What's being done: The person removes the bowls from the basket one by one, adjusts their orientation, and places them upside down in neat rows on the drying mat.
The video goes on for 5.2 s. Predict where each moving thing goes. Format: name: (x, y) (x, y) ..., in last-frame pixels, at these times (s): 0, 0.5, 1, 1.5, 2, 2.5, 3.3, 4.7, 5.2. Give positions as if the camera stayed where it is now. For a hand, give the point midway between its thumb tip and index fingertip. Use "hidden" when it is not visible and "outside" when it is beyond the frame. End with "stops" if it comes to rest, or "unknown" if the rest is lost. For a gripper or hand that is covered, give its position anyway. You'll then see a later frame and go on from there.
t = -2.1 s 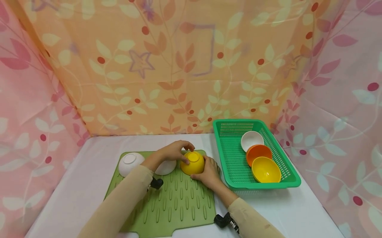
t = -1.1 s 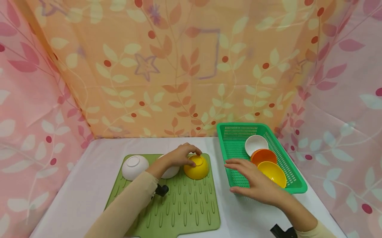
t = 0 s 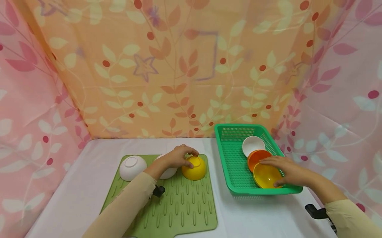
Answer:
yellow bowl: (267, 175) (267, 176) (266, 176) (265, 176) (264, 176) (261, 166) (238, 165) (192, 188) (191, 187)
left hand: (196, 162) (196, 162) (196, 162) (195, 162) (196, 162) (196, 162) (195, 162) (174, 186) (175, 183)
right hand: (267, 176) (266, 177) (266, 179) (265, 179) (264, 178) (261, 167) (236, 167) (189, 190) (189, 189)

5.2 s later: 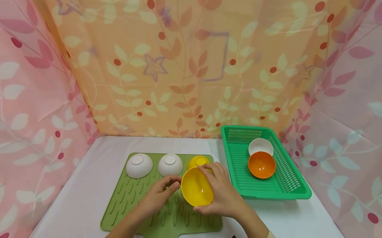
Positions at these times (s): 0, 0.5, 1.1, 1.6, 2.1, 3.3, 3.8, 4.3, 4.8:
yellow bowl: (197, 187) (194, 187) (185, 179) (185, 181) (186, 182) (165, 180) (140, 192) (129, 200) (129, 201)
left hand: (181, 183) (184, 188) (177, 182) (177, 187) (178, 188) (156, 181) (131, 192) (120, 199) (120, 202)
right hand: (195, 189) (192, 189) (196, 179) (196, 178) (194, 180) (172, 182) (146, 194) (134, 201) (135, 202)

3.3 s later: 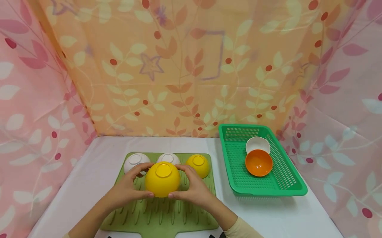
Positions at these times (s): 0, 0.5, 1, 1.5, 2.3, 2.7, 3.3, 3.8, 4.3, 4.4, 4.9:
yellow bowl: (162, 179) (137, 191) (127, 199) stops
left hand: (154, 179) (129, 192) (118, 199) (118, 201) (125, 194) stops
right hand: (169, 181) (143, 193) (132, 200) (132, 202) (133, 201) (136, 196) (203, 154) (247, 151) (254, 156) (255, 156) (255, 160)

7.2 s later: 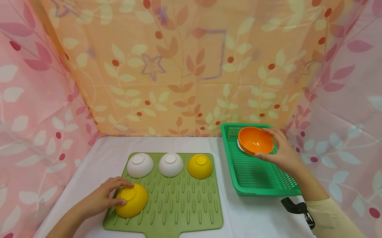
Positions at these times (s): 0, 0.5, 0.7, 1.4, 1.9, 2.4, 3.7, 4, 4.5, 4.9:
orange bowl: (255, 141) (240, 156) (232, 161) (205, 181) (199, 186) (200, 185) (198, 185) (196, 186) (191, 186) (187, 182)
left hand: (128, 195) (128, 196) (129, 196) (135, 193) (168, 184) (177, 185) (184, 187) (183, 188) (178, 185) (178, 187)
right hand: (258, 142) (241, 157) (233, 163) (206, 182) (201, 187) (202, 186) (200, 187) (199, 188) (201, 182) (201, 180)

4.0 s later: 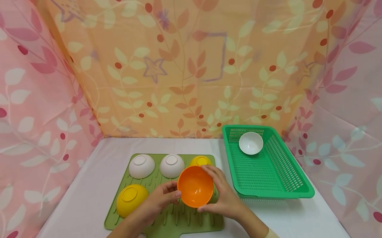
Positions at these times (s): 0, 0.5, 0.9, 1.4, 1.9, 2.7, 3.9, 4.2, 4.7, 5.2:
orange bowl: (195, 186) (190, 186) (187, 182) (188, 185) (189, 188) (189, 188) (167, 193) (167, 194) stops
left hand: (183, 189) (178, 186) (178, 188) (179, 192) (182, 195) (179, 190) (159, 192) (159, 194) (159, 197) (167, 192)
right hand: (199, 189) (201, 183) (201, 181) (199, 183) (197, 186) (198, 187) (172, 194) stops

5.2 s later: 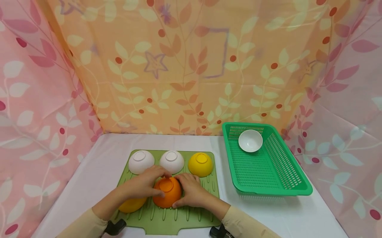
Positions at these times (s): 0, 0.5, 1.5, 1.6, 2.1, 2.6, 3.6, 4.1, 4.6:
white bowl: (250, 141) (250, 141) (250, 141) (250, 141) (250, 141) (250, 142) (243, 133) (238, 135) (226, 155)
right hand: (171, 193) (173, 189) (226, 139) (233, 136) (249, 136) (254, 141) (248, 133) (244, 135) (232, 155)

